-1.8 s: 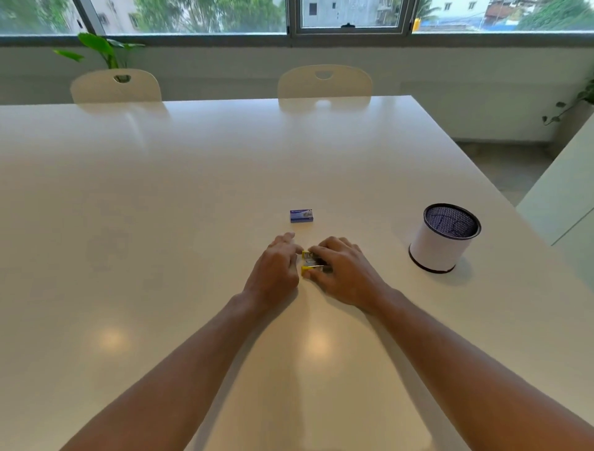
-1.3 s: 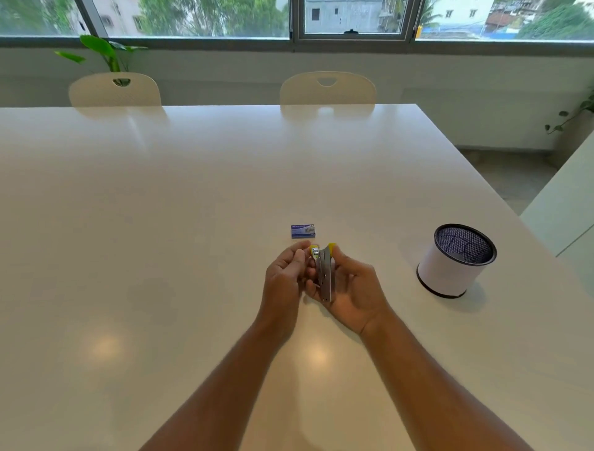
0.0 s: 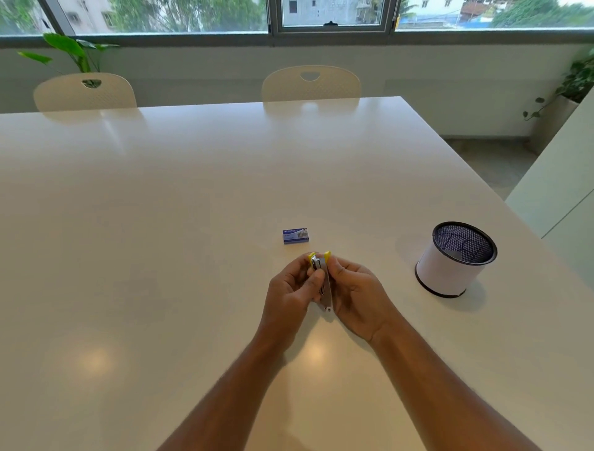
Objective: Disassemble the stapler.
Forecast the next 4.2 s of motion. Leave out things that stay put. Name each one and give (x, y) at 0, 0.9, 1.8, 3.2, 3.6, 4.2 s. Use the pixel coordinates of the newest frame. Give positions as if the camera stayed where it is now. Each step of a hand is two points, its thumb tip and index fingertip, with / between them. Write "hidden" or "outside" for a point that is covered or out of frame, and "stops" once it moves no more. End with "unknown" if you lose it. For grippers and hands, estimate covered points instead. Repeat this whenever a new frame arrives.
yellow and metal stapler: (322, 279) (314, 287) (313, 278) (305, 304) stops
left hand: (319, 271)/(329, 257) (310, 267)/(320, 271) (299, 268)/(314, 265) (295, 265)/(306, 250) (294, 269)/(304, 252) (290, 269)/(303, 257)
right hand: (326, 255)/(306, 265) (319, 270)/(314, 262) (329, 270)/(330, 261) (309, 263)/(294, 253) (311, 271)/(298, 269) (302, 294)/(297, 287)

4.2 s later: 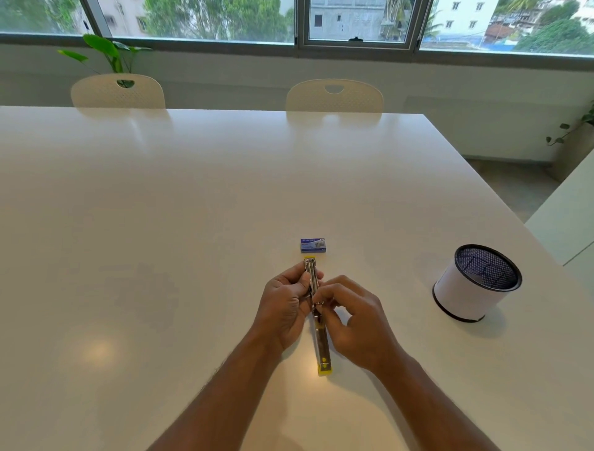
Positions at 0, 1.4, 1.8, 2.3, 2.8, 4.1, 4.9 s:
yellow and metal stapler: (317, 315) (309, 313) (329, 285) (327, 288) (321, 299) (312, 313) (316, 318)
left hand: (306, 278)/(321, 267) (330, 283)/(340, 286) (325, 296)/(345, 296) (322, 295)/(347, 299) (311, 304)/(342, 298) (294, 304)/(296, 304) (284, 305)/(286, 305)
right hand: (319, 305)/(314, 297) (336, 280)/(317, 283) (339, 281)/(322, 281) (338, 282)/(321, 279) (339, 277)/(321, 277) (334, 324)/(327, 315) (345, 310)/(337, 296)

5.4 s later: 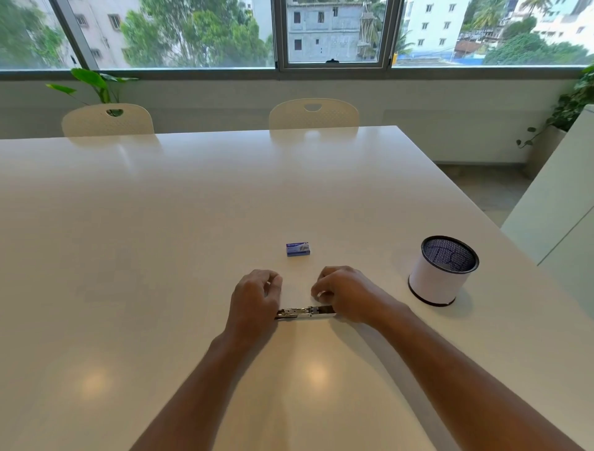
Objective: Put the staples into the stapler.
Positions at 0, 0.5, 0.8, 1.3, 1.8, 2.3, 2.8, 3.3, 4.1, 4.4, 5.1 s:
strip of staples: hidden hidden hidden hidden hidden hidden hidden hidden hidden (322, 242) (304, 255)
small clump of staples: (367, 268) (425, 232) hidden hidden hidden hidden hidden hidden hidden hidden hidden
left hand: (275, 279)/(281, 286) (275, 280)/(280, 284) (273, 280)/(279, 283) (276, 277)/(281, 279) (282, 258)/(283, 254) (290, 255)/(284, 255) (290, 252)/(290, 254) (288, 250)/(288, 251) (287, 252)/(288, 253) (287, 255)/(283, 258) (297, 252)/(300, 244)
right hand: (323, 295)/(314, 299) (413, 233)/(405, 234) (448, 250)/(438, 250) (358, 239)/(351, 232) (304, 251)/(304, 242) (302, 260)/(301, 247) (309, 252)/(306, 241) (317, 249)/(311, 247) (311, 252)/(311, 252) (324, 247)/(322, 248) (310, 249)/(305, 244)

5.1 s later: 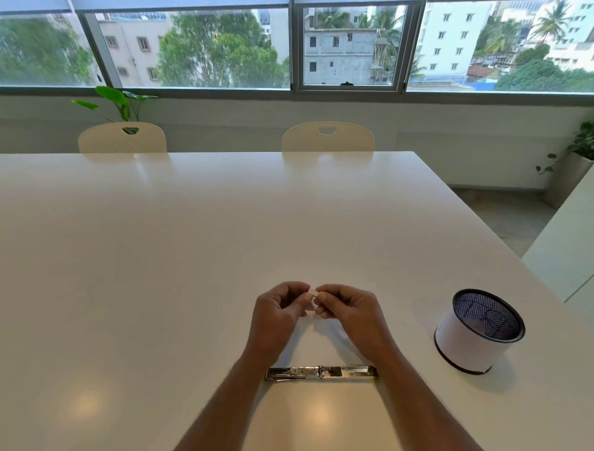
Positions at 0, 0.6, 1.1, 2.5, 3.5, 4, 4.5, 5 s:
strip of staples: (315, 301) (311, 301) (325, 301) (327, 328) stops
left hand: (307, 297)/(310, 289) (308, 298)/(309, 295) (299, 296)/(302, 290) (296, 307)/(294, 280) (294, 304)/(293, 280) (293, 303)/(293, 281) (299, 301)/(298, 278) (305, 302)/(303, 278)
right hand: (322, 296)/(316, 290) (313, 307)/(307, 288) (324, 308)/(322, 296) (332, 285)/(323, 278) (324, 291)/(318, 287) stops

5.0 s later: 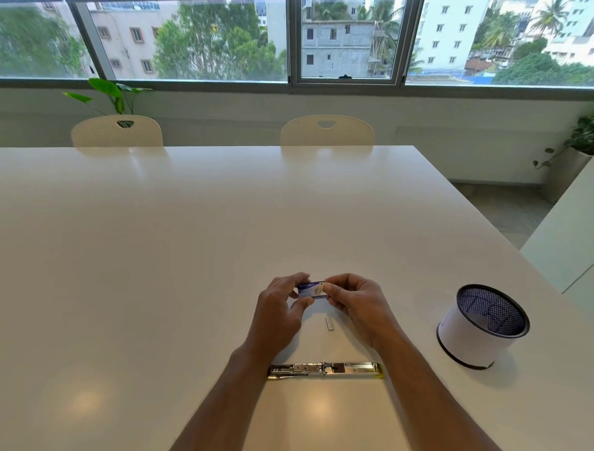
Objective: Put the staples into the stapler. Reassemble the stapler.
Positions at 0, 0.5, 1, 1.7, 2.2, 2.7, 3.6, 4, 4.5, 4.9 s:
yellow and metal stapler: (325, 370) (325, 370) (325, 370) (308, 340) (310, 365) (306, 363) (304, 362) stops
small blue staple box: (311, 289) (312, 295) (313, 302) stops
left hand: (307, 298)/(306, 274) (305, 300)/(306, 278) (274, 296)/(286, 286) (307, 326)/(318, 325) (305, 322)/(319, 314) (301, 323)/(318, 316) (299, 325)/(316, 312) (294, 320)/(310, 308) (292, 318)/(309, 309) (292, 321)/(310, 321)
right hand: (327, 286)/(324, 284) (324, 297)/(322, 279) (313, 367)/(309, 342) (304, 343)/(309, 341) (313, 330)/(299, 308) (312, 314)/(299, 300) (314, 323)/(300, 322) (315, 332)/(300, 334) (317, 331)/(302, 331) (344, 316)/(339, 300)

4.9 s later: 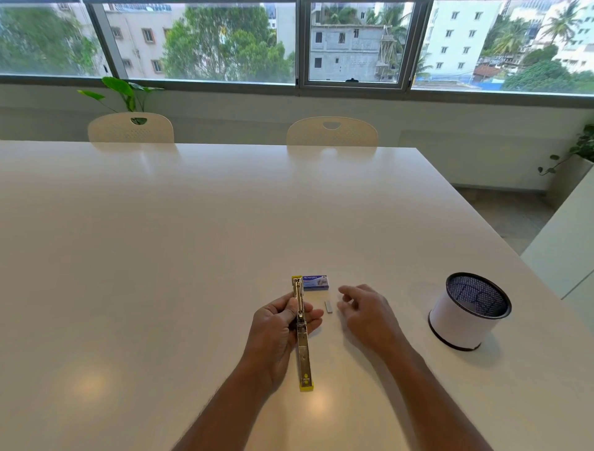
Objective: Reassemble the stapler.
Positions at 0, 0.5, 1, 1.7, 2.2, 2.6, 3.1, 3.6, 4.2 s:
strip of staples: (328, 307) (324, 319) (321, 333) (316, 311) (312, 295) (299, 293) (298, 293) (297, 292) hidden
left hand: (294, 302)/(310, 301) (294, 303)/(307, 299) (290, 302)/(304, 296) (291, 299)/(305, 293) (293, 302)/(307, 294) (295, 301)/(310, 291) (296, 302)/(311, 292) (298, 303)/(299, 288) (305, 305)/(315, 295)
right hand: (342, 300)/(338, 286) (333, 301)/(329, 304) (322, 326)/(319, 316) (329, 305)/(321, 303) (320, 292)/(312, 288) (310, 297)/(297, 293) (306, 297)/(294, 294) (327, 302)/(304, 305) (329, 308)/(306, 312)

